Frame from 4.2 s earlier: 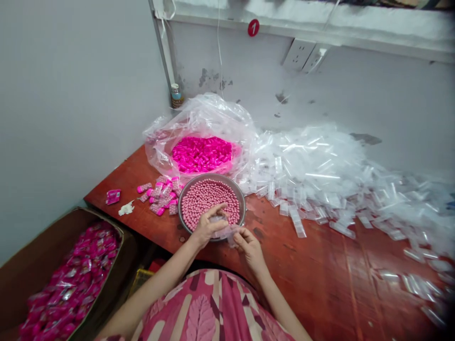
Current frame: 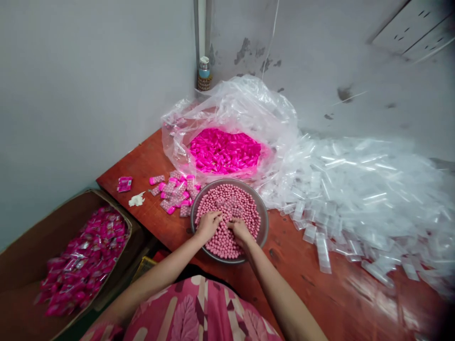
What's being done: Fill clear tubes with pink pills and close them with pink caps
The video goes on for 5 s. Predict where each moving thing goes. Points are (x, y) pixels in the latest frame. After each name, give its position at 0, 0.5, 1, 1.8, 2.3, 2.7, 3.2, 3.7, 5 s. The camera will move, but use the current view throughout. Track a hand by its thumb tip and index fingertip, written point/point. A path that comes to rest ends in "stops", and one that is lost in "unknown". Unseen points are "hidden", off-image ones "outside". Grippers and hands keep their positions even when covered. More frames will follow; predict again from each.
clear tube of pink pills: (229, 224) (228, 227) (231, 218) (212, 194) (209, 189) (204, 186) (215, 186) (222, 197) (222, 198)
pink cap: hidden hidden hidden hidden hidden (221, 151) (215, 177) (225, 191) (224, 189)
left hand: (221, 216)/(225, 212) (228, 222)/(230, 217) (229, 219)/(232, 212) (211, 196)/(216, 196) (207, 190)/(211, 192) (203, 185)/(207, 184) (215, 189)/(219, 186) (222, 202)/(227, 200) (219, 194)/(224, 190)
right hand: (225, 223)/(227, 225) (229, 222)/(225, 221) (240, 216)/(235, 212) (230, 147)/(228, 147) (214, 144)/(214, 146) (221, 148)/(221, 148) (223, 185)/(217, 177) (232, 200)/(226, 189) (220, 204)/(226, 184)

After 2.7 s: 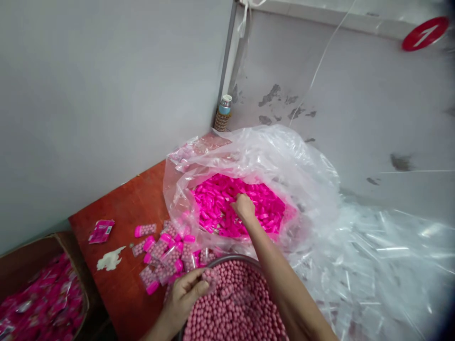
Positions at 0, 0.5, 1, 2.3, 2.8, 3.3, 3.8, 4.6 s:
clear tube of pink pills: (208, 279) (229, 304) outside (237, 327) (236, 330) outside (153, 254) hidden
pink cap: (235, 204) (232, 294) (250, 340) (241, 307) (240, 313) (182, 338) (165, 256) hidden
left hand: (207, 282)/(212, 272) (227, 306)/(233, 292) outside (233, 319)/(240, 301) (234, 331)/(239, 323) outside (160, 262)/(169, 250) (165, 261)/(172, 249)
right hand: (235, 202)/(235, 199) (246, 319)/(236, 293) outside (231, 336)/(248, 304) (227, 332)/(246, 308) outside/(190, 330) outside/(281, 337) (225, 317)/(224, 301)

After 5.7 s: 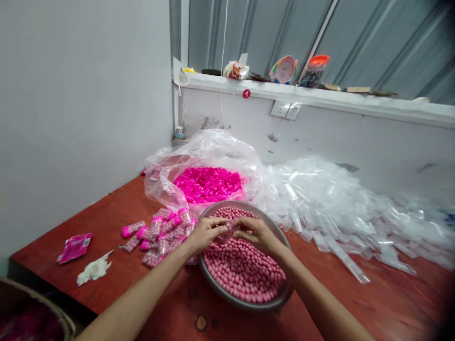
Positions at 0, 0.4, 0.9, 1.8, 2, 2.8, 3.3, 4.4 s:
clear tube of pink pills: (230, 228) (226, 223) (196, 209) (184, 212) (184, 220) (177, 228) (185, 233) hidden
pink cap: hidden hidden hidden (185, 201) (186, 209) (185, 217) (188, 227) hidden
left hand: (231, 229)/(235, 226) (226, 222)/(231, 218) (193, 204)/(196, 200) (182, 214)/(187, 209) (183, 221)/(189, 215) (175, 221)/(181, 213) (185, 230)/(190, 221) (209, 219)/(212, 208)
right hand: (236, 234)/(233, 230) (237, 198)/(235, 199) (207, 186)/(202, 187) (189, 202)/(185, 198) (188, 213)/(182, 207) (196, 218)/(191, 207) (189, 224)/(184, 223) (240, 222)/(243, 222)

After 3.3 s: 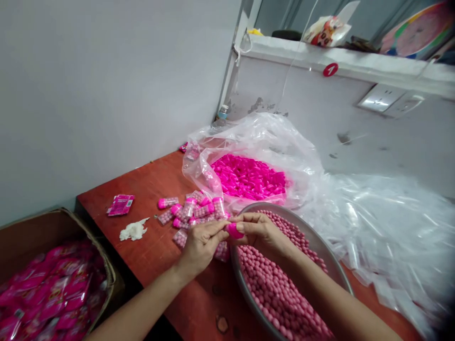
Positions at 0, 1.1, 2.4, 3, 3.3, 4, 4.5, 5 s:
clear tube of pink pills: hidden (279, 237) (240, 210) (220, 205) (239, 216) (268, 241) (269, 258) (229, 217)
pink cap: hidden hidden hidden (235, 169) (248, 210) (283, 234) (280, 256) (236, 209)
left hand: (228, 231)/(235, 222) (257, 226)/(262, 213) (237, 213)/(239, 205) (221, 206)/(221, 198) (237, 218)/(241, 208) (266, 235)/(268, 222) (268, 255)/(277, 242) (226, 214)/(226, 202)
right hand: (237, 228)/(230, 223) (284, 235)/(286, 234) (225, 170)/(223, 172) (235, 171)/(231, 167) (253, 214)/(244, 206) (305, 248)/(292, 229) (285, 249)/(277, 249) (269, 201)/(257, 203)

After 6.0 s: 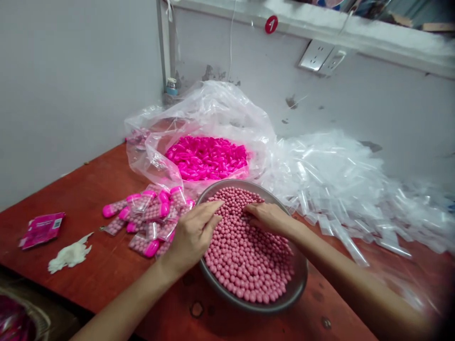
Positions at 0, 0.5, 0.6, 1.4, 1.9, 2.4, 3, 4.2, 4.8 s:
clear tube of pink pills: (248, 215) (254, 241) (254, 241) (218, 213) (165, 193) (153, 195) (194, 205) (224, 222) (229, 229)
pink cap: hidden hidden hidden hidden hidden (178, 144) (206, 198) (236, 211) (237, 224)
left hand: (218, 217)/(225, 202) (241, 239)/(254, 222) (247, 242)/(261, 228) (215, 215)/(224, 204) (169, 198)/(172, 187) (142, 188)/(158, 184) (193, 207)/(200, 196) (222, 214)/(226, 200) (226, 224)/(233, 217)
right hand: (251, 219)/(248, 216) (252, 235)/(254, 238) (252, 231)/(251, 233) (233, 216)/(221, 208) (180, 157)/(180, 158) (176, 145)/(175, 143) (216, 210)/(206, 205) (257, 218)/(249, 205) (237, 215)/(233, 216)

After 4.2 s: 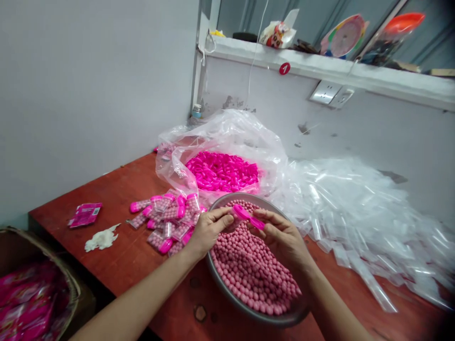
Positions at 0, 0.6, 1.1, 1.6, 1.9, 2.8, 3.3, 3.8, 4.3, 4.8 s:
clear tube of pink pills: (235, 223) (239, 229) (220, 217) (203, 207) hidden hidden hidden hidden hidden hidden
pink cap: (246, 216) (246, 226) (227, 211) (211, 198) hidden hidden hidden hidden hidden hidden
stack of empty clear tubes: (375, 288) (375, 288) (356, 254) (359, 260) (303, 247) (277, 241) (269, 245) (269, 244) (232, 218) (248, 233)
left hand: (234, 216)/(238, 206) (237, 226)/(243, 221) unknown
right hand: (264, 223)/(258, 212) (247, 218)/(243, 219) (348, 246)/(341, 241) (360, 269)/(364, 259) (315, 262)/(309, 240) (284, 256)/(279, 234) (284, 250)/(279, 243) (283, 241)/(277, 237) (304, 237)/(299, 233) (267, 253)/(264, 239)

